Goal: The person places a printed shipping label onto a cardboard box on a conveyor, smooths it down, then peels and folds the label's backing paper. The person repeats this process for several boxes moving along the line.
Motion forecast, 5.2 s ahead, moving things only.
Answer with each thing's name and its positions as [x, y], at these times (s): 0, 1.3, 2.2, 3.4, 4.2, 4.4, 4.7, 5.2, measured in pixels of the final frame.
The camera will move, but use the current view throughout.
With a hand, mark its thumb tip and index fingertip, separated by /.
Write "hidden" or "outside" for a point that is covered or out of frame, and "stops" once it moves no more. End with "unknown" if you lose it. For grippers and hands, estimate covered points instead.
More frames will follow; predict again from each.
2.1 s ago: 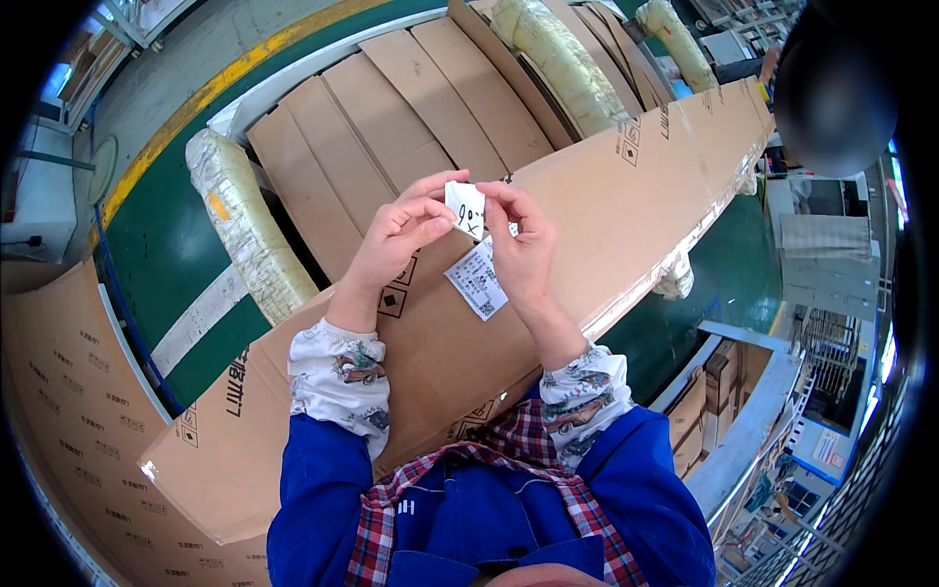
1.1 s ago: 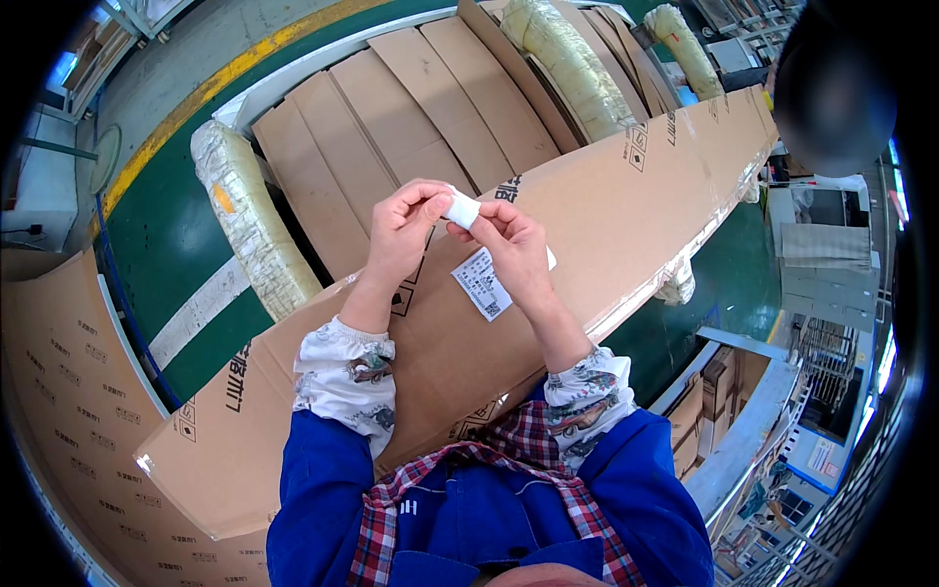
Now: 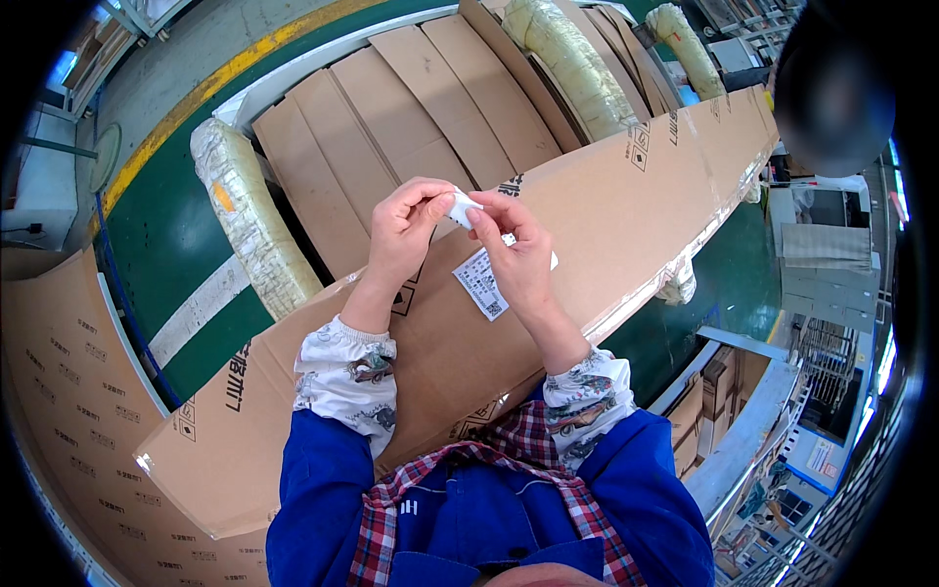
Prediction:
white backing paper with handwriting: [464, 208] [464, 215] [460, 211] [463, 206] [446, 208] [442, 208] [434, 211] [422, 223]
left hand: [448, 198]/[453, 194] [449, 200]/[448, 190] [443, 200]/[423, 208] [457, 207]/[464, 212] [447, 210]/[452, 223] [451, 215]/[457, 227] [445, 218]/[446, 227] [445, 233]/[449, 233]
right hand: [473, 215]/[474, 201] [477, 214]/[484, 205] [474, 213]/[474, 208] [481, 207]/[475, 203] [466, 210]/[462, 212] [463, 209]/[456, 217] [458, 213]/[460, 219] [443, 231]/[451, 233]

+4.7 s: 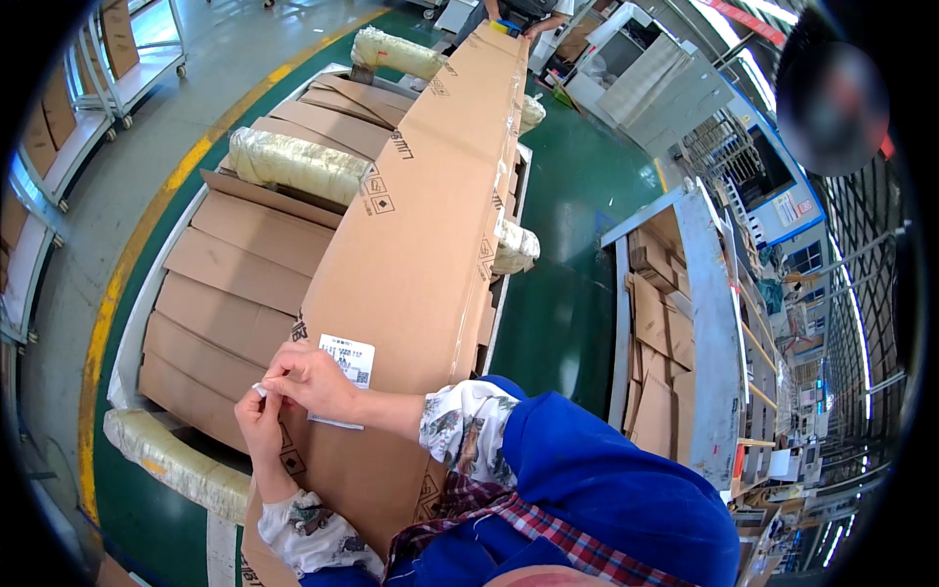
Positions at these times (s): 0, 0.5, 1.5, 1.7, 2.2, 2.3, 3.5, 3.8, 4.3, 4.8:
white backing paper with handwriting: [261, 389] [260, 403] [264, 379] [264, 379] [266, 378] stops
left hand: [275, 385]/[283, 388] [284, 395]/[288, 391] [263, 384]/[274, 386] [263, 384]/[274, 391] [257, 382]/[269, 394] [258, 383]/[269, 397] [263, 382]/[278, 389] [267, 377]/[279, 379] [244, 378]/[277, 381] [256, 384]/[274, 375]
right hand: [269, 382]/[276, 383] [269, 402]/[276, 398] [268, 373]/[270, 379] [269, 372]/[272, 377] [269, 372]/[271, 374] [270, 371]/[273, 374] [274, 354]/[264, 365] [283, 346]/[277, 368] [278, 359]/[275, 365] [278, 360]/[275, 364]

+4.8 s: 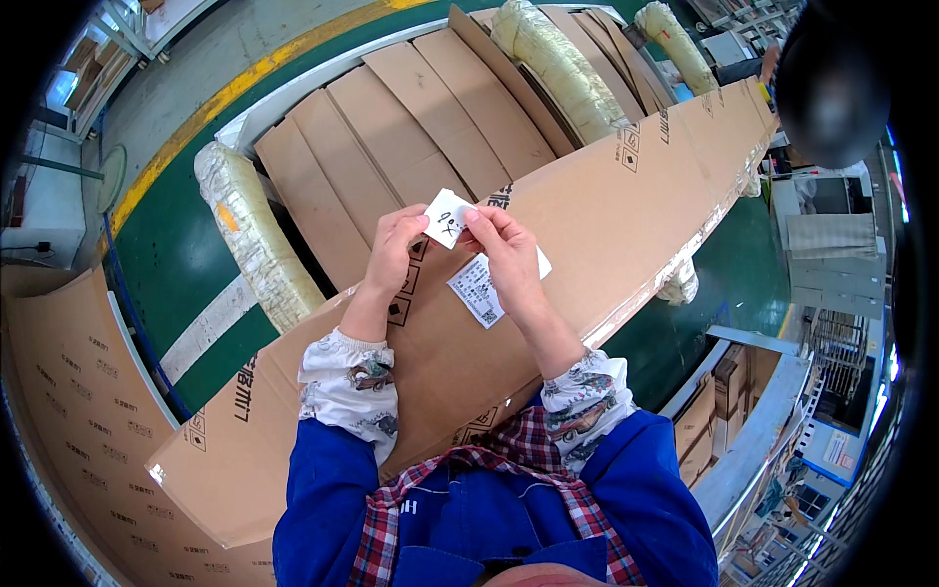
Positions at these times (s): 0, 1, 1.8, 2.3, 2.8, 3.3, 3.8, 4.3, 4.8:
white backing paper with handwriting: [448, 219] [455, 240] [456, 234] [464, 230] [465, 224] [464, 224] [464, 227] [473, 216] [468, 228]
left hand: [423, 216]/[445, 221] [447, 236]/[452, 239] [448, 230]/[450, 226] [444, 232]/[443, 230] [445, 231]/[444, 229] [446, 236]/[446, 232] [449, 237]/[447, 237] [454, 228]/[455, 223] [456, 230]/[458, 227]
right hand: [471, 213]/[460, 213] [465, 219]/[462, 220] [461, 224]/[458, 223] [458, 228]/[463, 224] [458, 223]/[463, 222] [463, 222]/[465, 224] [458, 224]/[460, 226] [464, 212]/[465, 219] [479, 204]/[473, 221]

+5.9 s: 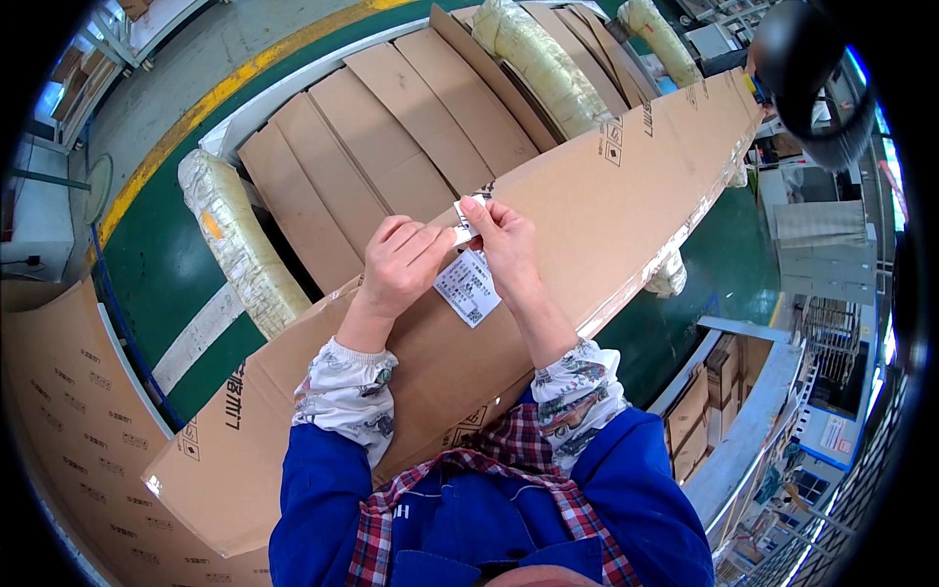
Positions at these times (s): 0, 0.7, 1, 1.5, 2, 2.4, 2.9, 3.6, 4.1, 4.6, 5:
white backing paper with handwriting: [467, 222] [467, 224] [462, 220] [461, 203] [448, 202] [446, 210] [436, 206] [438, 213] [448, 205] stops
left hand: [445, 241]/[450, 234] [447, 247]/[454, 240] [442, 234]/[439, 217] [421, 218]/[415, 189] [427, 223]/[424, 195] [434, 226]/[422, 214] [417, 221]/[415, 207] [413, 223]/[411, 207] [424, 221]/[422, 205] [433, 228]/[430, 198] [428, 222]/[426, 203]
right hand: [468, 198]/[464, 218] [469, 197]/[463, 214] [470, 196]/[463, 211] [482, 191]/[465, 205] [465, 207]/[457, 197] [458, 215]/[454, 199] [454, 208]/[441, 205] [427, 229]/[429, 218] [444, 223]/[439, 215] [457, 211]/[447, 206] [454, 212]/[449, 205]

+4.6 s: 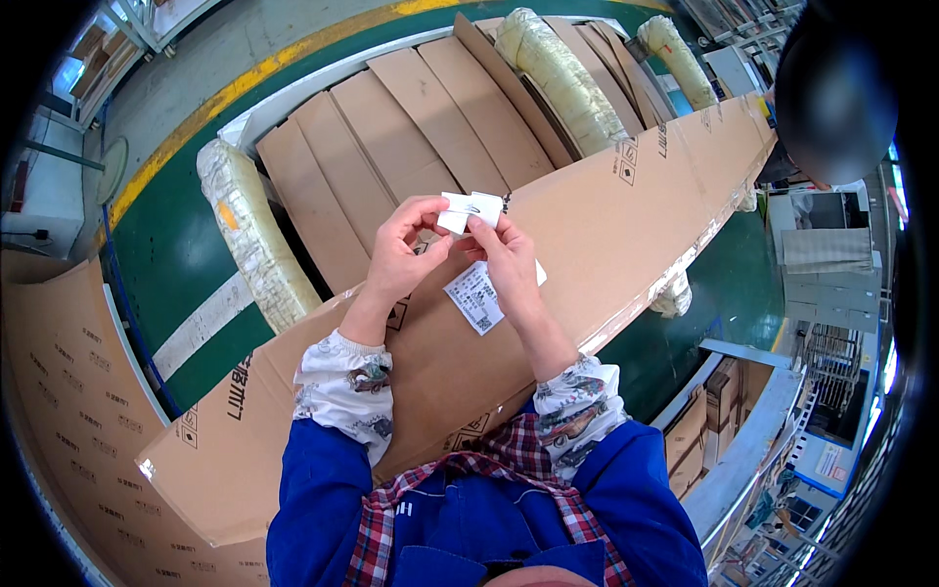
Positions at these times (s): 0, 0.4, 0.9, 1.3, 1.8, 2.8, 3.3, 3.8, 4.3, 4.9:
white backing paper with handwriting: [468, 211] [465, 211] [464, 220] [465, 222] [456, 237] [460, 259] [459, 263] [463, 263] [463, 257] [470, 240]
left hand: [450, 235]/[449, 206] [445, 229]/[444, 210] [443, 230]/[443, 215] [441, 231]/[447, 217] [446, 228]/[445, 213] [450, 234]/[452, 226] [450, 235]/[451, 229] [454, 234]/[453, 232] [452, 230]/[453, 230] [442, 218]/[449, 215]
right hand: [473, 220]/[464, 215] [472, 220]/[466, 213] [468, 223]/[467, 214] [469, 222]/[469, 216] [459, 234]/[463, 226] [466, 233]/[466, 229] [465, 234]/[467, 233] [470, 233]/[468, 232] [471, 227]/[470, 230] [494, 212]/[483, 216]

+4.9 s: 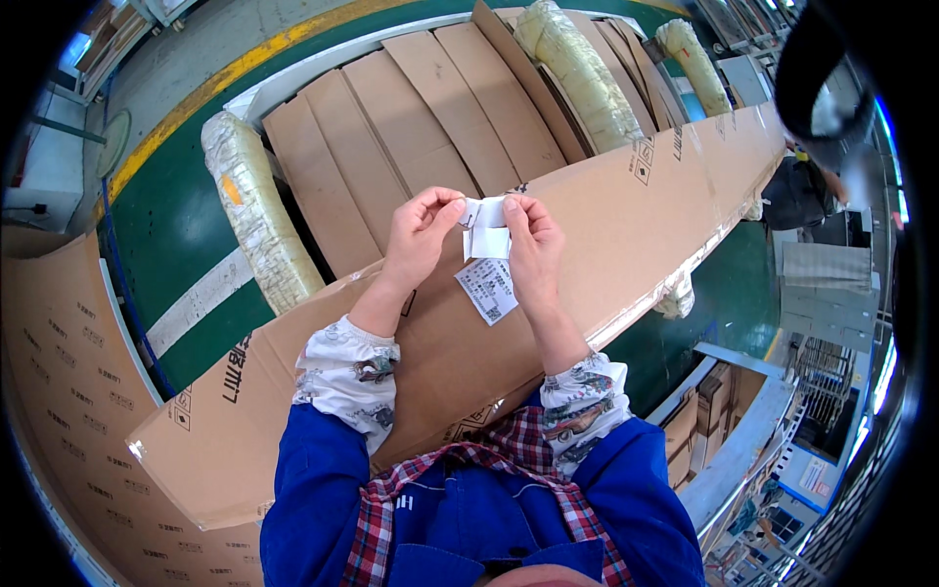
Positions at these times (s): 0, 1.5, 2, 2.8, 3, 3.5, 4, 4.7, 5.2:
white backing paper with handwriting: [487, 227] [594, 461] [550, 519] outside outside outside hidden hidden hidden
printed shipping label: [496, 282] [526, 351] [473, 433] [609, 584] [627, 580] [620, 582] [620, 582] hidden hidden
left hand: [460, 203]/[466, 200] [514, 340]/[518, 319] [468, 427]/[471, 417] [614, 577]/[617, 575] [628, 575]/[633, 571] [617, 579]/[628, 575] outside outside outside
right hand: [513, 201]/[502, 203] [591, 464]/[613, 445] [549, 525]/[554, 514] outside outside outside outside outside outside

